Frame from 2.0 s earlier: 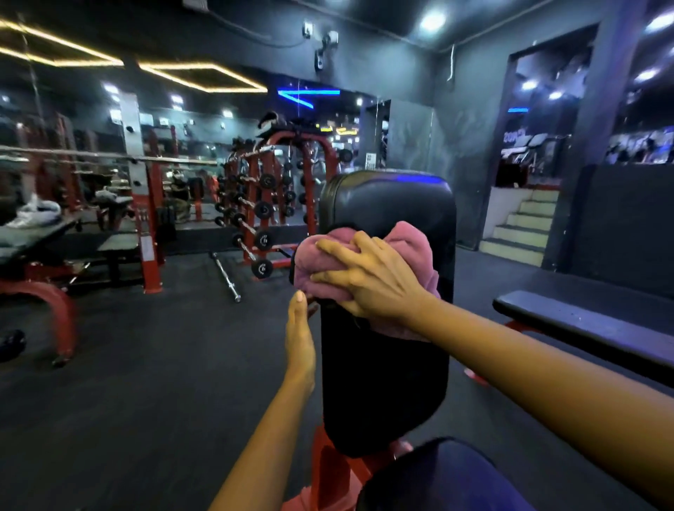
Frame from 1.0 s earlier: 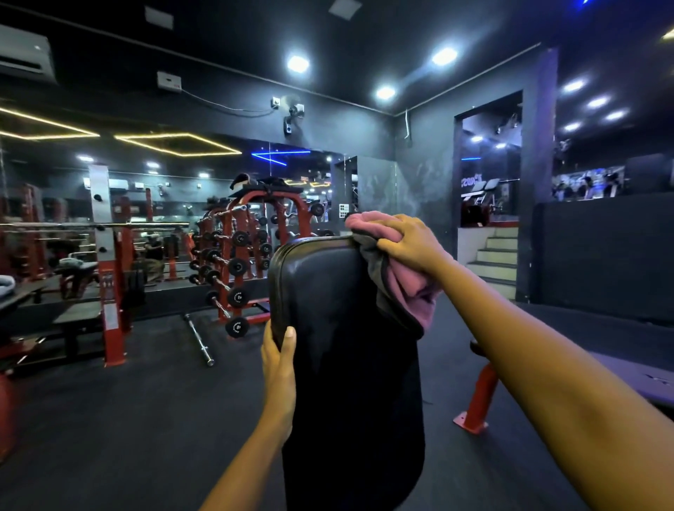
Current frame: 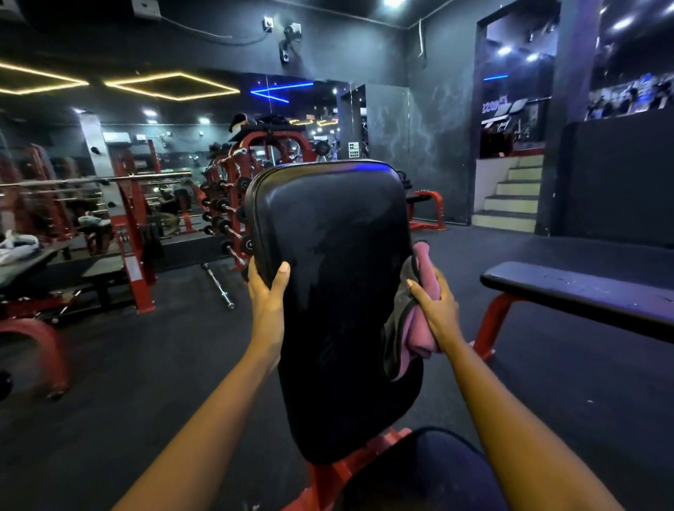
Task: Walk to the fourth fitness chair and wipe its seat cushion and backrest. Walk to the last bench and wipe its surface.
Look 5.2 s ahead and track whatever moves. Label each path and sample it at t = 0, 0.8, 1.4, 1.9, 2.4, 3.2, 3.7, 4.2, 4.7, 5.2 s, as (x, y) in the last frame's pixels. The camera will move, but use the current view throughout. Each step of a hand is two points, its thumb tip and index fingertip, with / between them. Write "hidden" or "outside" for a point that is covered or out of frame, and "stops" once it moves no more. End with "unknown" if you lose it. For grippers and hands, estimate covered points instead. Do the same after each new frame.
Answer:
pink and gray cleaning cloth: (414, 311) (408, 413) (399, 454) outside outside hidden hidden hidden hidden outside
left hand: (291, 262)/(259, 247) (320, 380)/(271, 347) (310, 429)/(284, 389) (390, 510)/(382, 481) outside/(387, 492) unknown
right hand: (408, 283)/(420, 264) (410, 381)/(422, 374) (380, 421)/(394, 383) outside/(402, 468) outside/(409, 476) unknown

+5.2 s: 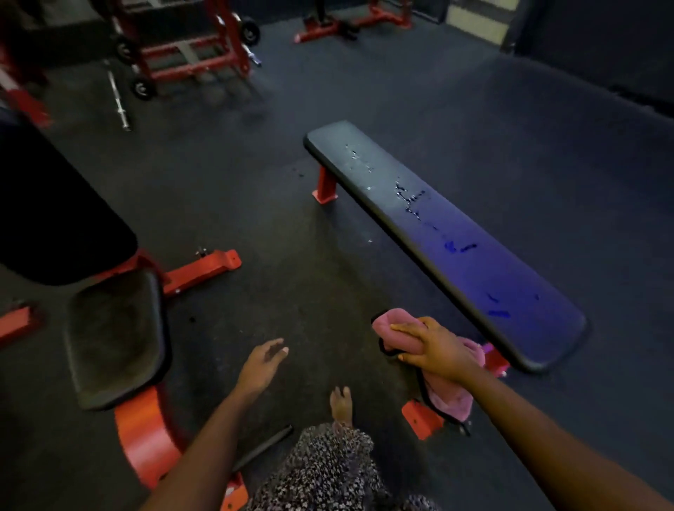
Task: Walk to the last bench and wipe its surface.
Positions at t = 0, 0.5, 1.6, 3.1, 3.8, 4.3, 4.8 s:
pink and gray cleaning cloth: (430, 363) (366, 230) (324, 129) (339, 152) (355, 154) (364, 170) (402, 171)
left hand: (285, 350)/(283, 343) (259, 261)/(257, 264) (305, 131)/(314, 149) (322, 133)/(318, 132) (339, 144)/(345, 139) (352, 153)/(360, 150) (363, 165)/(372, 159)
right hand: (399, 353)/(392, 320) (344, 227)/(337, 210) (313, 136)/(308, 129) (327, 154)/(330, 146) (345, 152)/(353, 148) (360, 164)/(366, 161) (398, 164)/(405, 159)

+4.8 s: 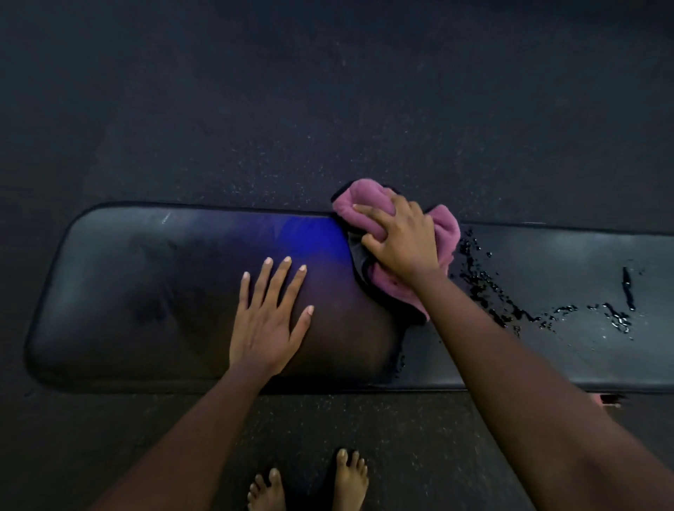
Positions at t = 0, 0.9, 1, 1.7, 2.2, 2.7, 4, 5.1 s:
pink and gray cleaning cloth: (394, 242) (486, 275) (496, 251) (603, 375) (617, 256) (673, 360) outside outside
left hand: (308, 304)/(297, 265) (430, 298)/(412, 258) (443, 305)/(427, 264) (500, 320)/(480, 278) (547, 318)/(529, 285) (547, 320)/(532, 281) (672, 324)/(654, 289) outside
right hand: (369, 233)/(361, 207) (465, 260)/(450, 235) (474, 235)/(463, 212) (572, 399)/(554, 362) (598, 236)/(587, 212) (645, 362)/(629, 329) outside outside

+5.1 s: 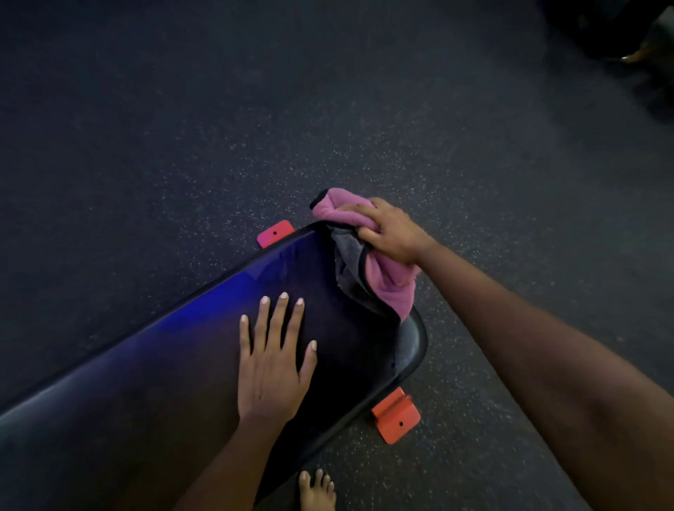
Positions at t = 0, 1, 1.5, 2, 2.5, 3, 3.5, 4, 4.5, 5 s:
pink and gray cleaning cloth: (369, 251) (418, 364) (348, 434) outside outside outside outside outside outside outside
left hand: (308, 341)/(292, 301) (310, 342)/(291, 300) (236, 399)/(245, 349) outside/(68, 477) outside/(63, 487) outside outside outside outside outside
right hand: (362, 235)/(343, 213) (407, 337)/(432, 303) (347, 406)/(404, 407) outside outside outside outside outside outside outside

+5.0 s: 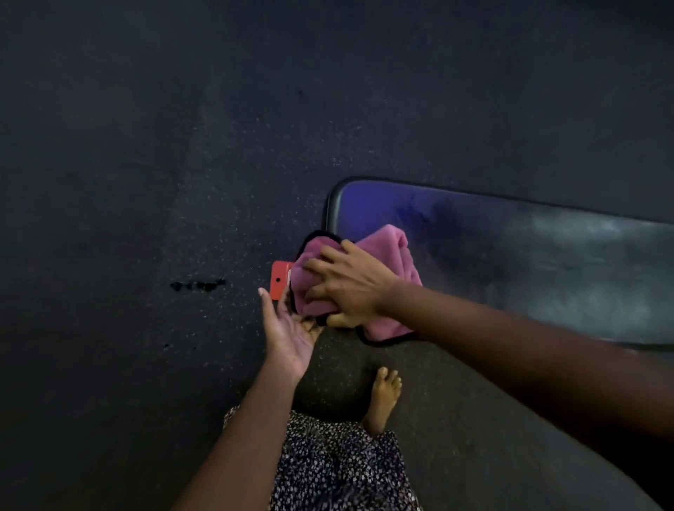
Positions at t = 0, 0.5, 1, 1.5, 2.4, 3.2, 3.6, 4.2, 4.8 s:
pink and gray cleaning cloth: (356, 282) (353, 193) (396, 194) (495, 212) (558, 218) outside outside outside outside
left hand: (265, 285)/(299, 278) (314, 208)/(317, 221) (350, 215)/(320, 206) (480, 241)/(464, 213) (519, 257)/(507, 226) (663, 258)/(646, 231) (667, 256)/(648, 230) outside outside
right hand: (321, 311)/(307, 284) (321, 218)/(300, 204) (369, 179)/(347, 165) (472, 192)/(455, 179) (528, 211)/(514, 181) outside/(668, 213) outside/(657, 210) outside outside

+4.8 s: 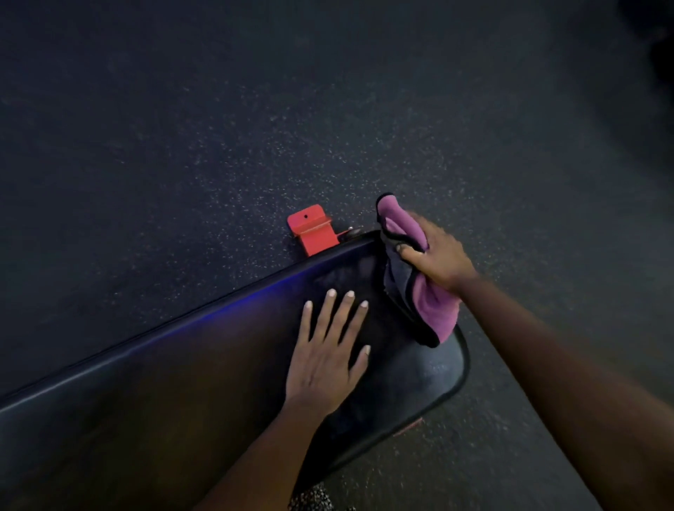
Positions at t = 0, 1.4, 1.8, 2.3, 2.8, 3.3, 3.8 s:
pink and gray cleaning cloth: (417, 272) outside outside outside outside outside outside
left hand: (362, 346)/(357, 303) (304, 477)/(328, 412) outside outside outside outside outside
right hand: (402, 253)/(397, 212) outside/(423, 501) outside outside outside outside outside

